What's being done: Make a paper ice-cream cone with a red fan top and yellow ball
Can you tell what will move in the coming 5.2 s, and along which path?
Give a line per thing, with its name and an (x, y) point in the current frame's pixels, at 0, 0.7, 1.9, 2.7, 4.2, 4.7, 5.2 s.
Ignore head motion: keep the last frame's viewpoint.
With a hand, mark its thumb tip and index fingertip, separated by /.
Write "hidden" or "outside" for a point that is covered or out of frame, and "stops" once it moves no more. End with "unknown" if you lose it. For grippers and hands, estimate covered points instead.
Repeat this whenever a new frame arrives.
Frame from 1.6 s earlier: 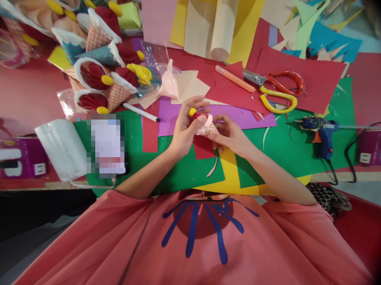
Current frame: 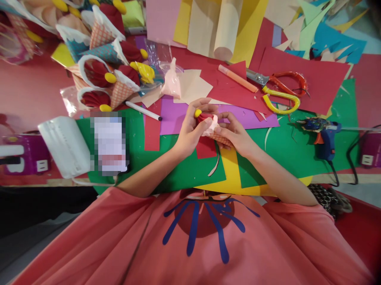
paper ice-cream cone with red top and yellow ball: (212, 127) (210, 124) (214, 126) (212, 126) (215, 118) (215, 119) (214, 123)
right hand: (211, 127)/(216, 121) (210, 130)/(216, 120) (211, 124)/(217, 118) (210, 127)/(216, 117) (218, 121)/(221, 112) (217, 122)/(221, 112) (209, 131)/(217, 109)

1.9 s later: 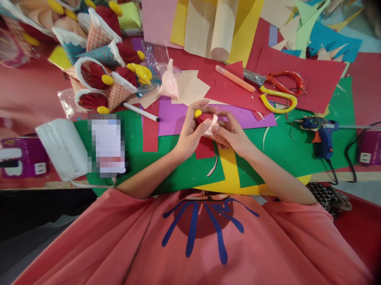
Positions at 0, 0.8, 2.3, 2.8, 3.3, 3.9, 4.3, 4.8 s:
paper ice-cream cone with red top and yellow ball: (211, 127) (210, 127) (213, 119) (213, 119) (212, 124) stops
right hand: (208, 124)/(215, 118) (208, 127)/(214, 117) (215, 121)/(218, 113) (214, 122)/(218, 112) (207, 131)/(215, 109) (207, 131)/(210, 112) (208, 131)/(210, 114) (212, 125)/(215, 118)

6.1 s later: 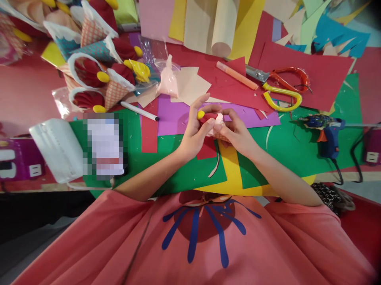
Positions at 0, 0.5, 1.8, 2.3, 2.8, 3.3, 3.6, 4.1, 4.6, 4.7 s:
left hand: (212, 122)/(209, 95) (212, 121)/(210, 95) (213, 122)/(214, 103) (214, 123)/(215, 106) (212, 121)/(212, 105) (210, 120)/(212, 102) (214, 122)/(215, 106) (215, 123)/(213, 105) (211, 119)/(209, 101) (209, 117)/(207, 98)

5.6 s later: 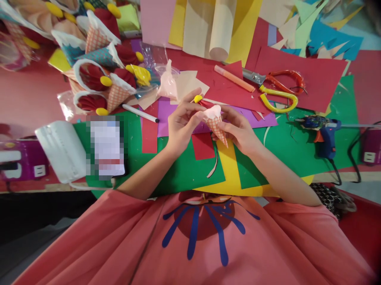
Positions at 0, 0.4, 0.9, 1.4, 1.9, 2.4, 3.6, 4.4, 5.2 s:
left hand: (201, 115)/(204, 110) (204, 117)/(208, 111) (198, 110)/(202, 109) (199, 109)/(202, 100) (196, 105)/(207, 102) (206, 115)/(210, 103) (217, 129)/(214, 103) (217, 125)/(214, 103) (217, 122)/(222, 113)
right hand: (214, 123)/(213, 107) (207, 135)/(217, 111) (214, 122)/(217, 108) (217, 122)/(221, 111) (215, 124)/(217, 103) (219, 124)/(214, 112) (224, 118)/(220, 121) (222, 119)/(222, 121) (228, 118)/(217, 107)

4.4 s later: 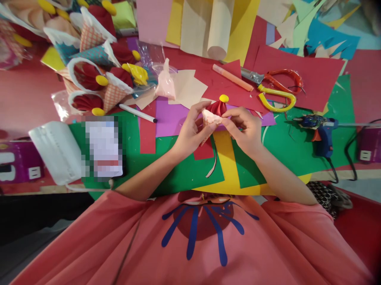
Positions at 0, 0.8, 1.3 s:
left hand: (216, 125)/(212, 102) (215, 122)/(221, 113) (211, 110)/(223, 119)
right hand: (221, 119)/(220, 121) (226, 118)/(216, 106) (230, 117)/(218, 106)

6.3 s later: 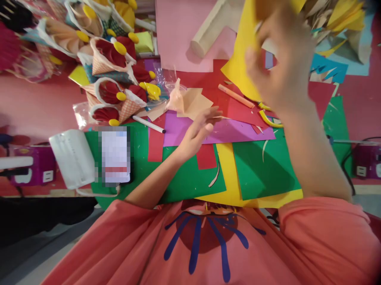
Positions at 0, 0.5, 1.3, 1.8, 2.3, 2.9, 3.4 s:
yellow paper sheet: (249, 44) (284, 82) (231, 141) (241, 144) (236, 160) (233, 150) (232, 150)
left hand: (210, 125)/(220, 109) (209, 126)/(206, 94) (202, 148)/(201, 130) (212, 161)/(227, 149) (220, 178)/(233, 158) (223, 170)/(227, 155) (209, 158)/(208, 134)
right hand: (232, 76)/(238, 76) (231, 130)/(235, 130) (255, 148)/(254, 139) (252, 142)/(241, 135) (230, 136)/(226, 134) (223, 170)/(218, 150) (226, 173)/(220, 154)

